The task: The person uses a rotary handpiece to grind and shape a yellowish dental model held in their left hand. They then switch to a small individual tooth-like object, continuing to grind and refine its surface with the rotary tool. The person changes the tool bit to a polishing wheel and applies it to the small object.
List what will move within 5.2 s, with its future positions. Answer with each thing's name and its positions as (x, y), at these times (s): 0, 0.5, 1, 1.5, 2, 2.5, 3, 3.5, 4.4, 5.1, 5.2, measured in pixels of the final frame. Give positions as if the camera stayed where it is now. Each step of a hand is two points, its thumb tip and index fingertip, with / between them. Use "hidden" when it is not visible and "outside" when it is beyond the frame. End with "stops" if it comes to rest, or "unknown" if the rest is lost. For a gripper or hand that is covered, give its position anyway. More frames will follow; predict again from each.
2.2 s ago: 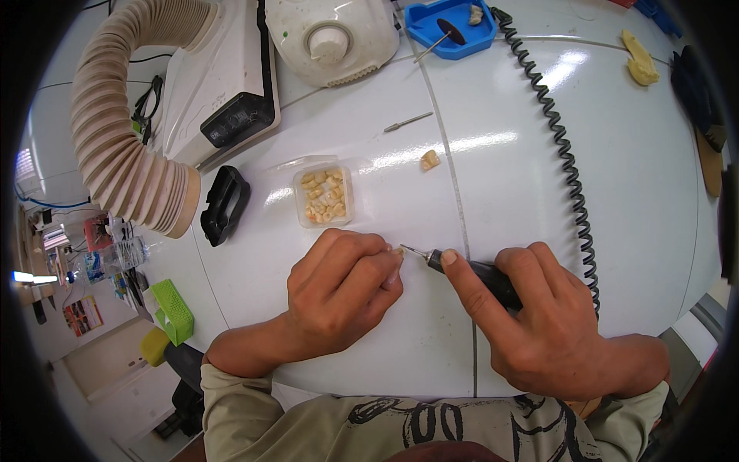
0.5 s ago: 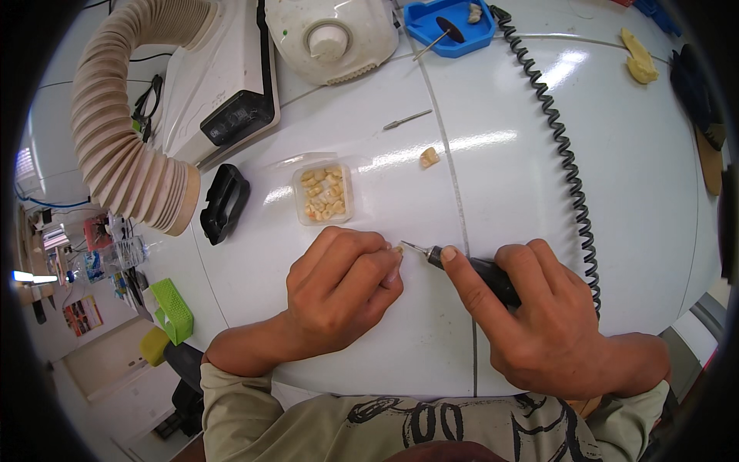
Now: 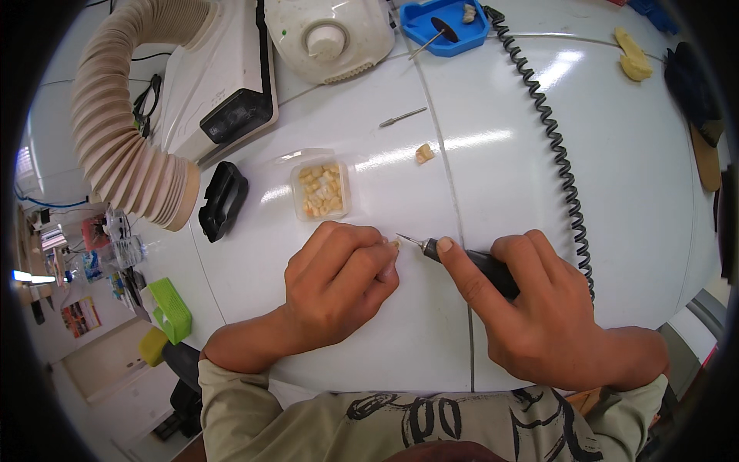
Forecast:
black rotary handpiece: (477, 263) (463, 232) (469, 232) (511, 243) (493, 273) (493, 277) (500, 270) (493, 272) (485, 271) stops
small yellowish tooth model: (394, 245) (381, 212) (375, 210) (403, 249) (416, 262) (438, 303) (439, 300) (439, 305) (437, 294) stops
left hand: (377, 255)/(387, 250) (368, 226)/(363, 217) (371, 223)/(358, 219) (408, 267)/(401, 238) (417, 279)/(417, 259) (425, 311)/(423, 307) (428, 315)/(424, 307) (424, 316)/(423, 314) (419, 305)/(422, 299) stops
right hand: (500, 296)/(451, 245) (500, 260)/(465, 207) (485, 254)/(468, 197) (495, 253)/(503, 235) (464, 281)/(495, 276) (440, 306)/(502, 275) (449, 292)/(508, 272) (448, 292)/(503, 272) (447, 291)/(498, 270) (451, 281)/(498, 273) (449, 283)/(496, 271)

